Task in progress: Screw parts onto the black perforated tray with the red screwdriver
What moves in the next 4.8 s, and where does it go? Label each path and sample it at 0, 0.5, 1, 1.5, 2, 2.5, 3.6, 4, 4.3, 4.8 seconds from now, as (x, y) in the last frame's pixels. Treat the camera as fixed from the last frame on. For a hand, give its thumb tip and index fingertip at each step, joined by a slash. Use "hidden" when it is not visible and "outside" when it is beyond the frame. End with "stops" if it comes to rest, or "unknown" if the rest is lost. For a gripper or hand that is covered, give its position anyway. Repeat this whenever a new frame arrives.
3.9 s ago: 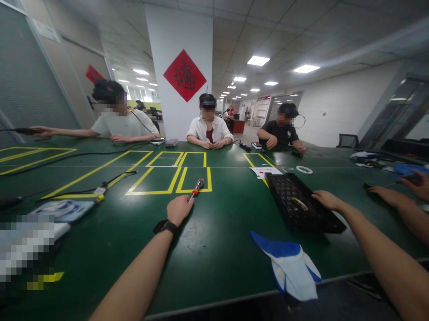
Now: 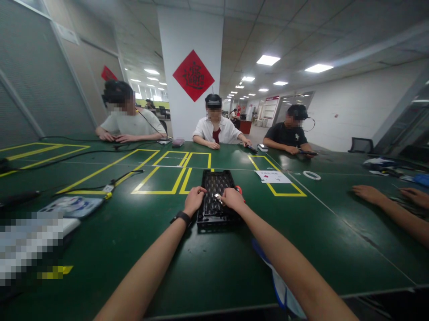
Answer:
small silver metal latch: (219, 198) (210, 213) (210, 217) stops
right hand: (221, 195)/(225, 198) (218, 210)/(215, 210) (218, 217)/(216, 216) stops

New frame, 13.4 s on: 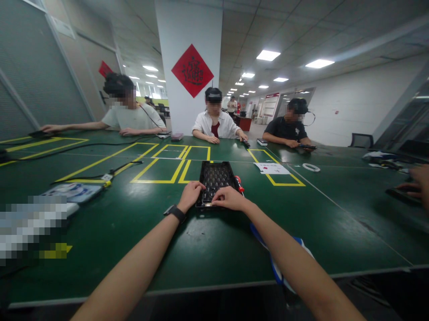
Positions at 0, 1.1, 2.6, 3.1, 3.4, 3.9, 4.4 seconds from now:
red and black screwdriver: (240, 187) (240, 187) (240, 187) (241, 191) (244, 185) (222, 172) (219, 173)
left hand: (199, 187)/(205, 190) (199, 187)/(205, 189) (199, 187)/(205, 190) (199, 191)/(205, 191) (199, 190)/(205, 191) (208, 187)/(209, 188) (213, 192)/(213, 192)
right hand: (214, 205)/(213, 203) (212, 192)/(213, 192) (207, 197)/(206, 197) (241, 194)/(246, 198) (244, 186)/(245, 190) (218, 180)/(215, 182) (216, 182)/(214, 182)

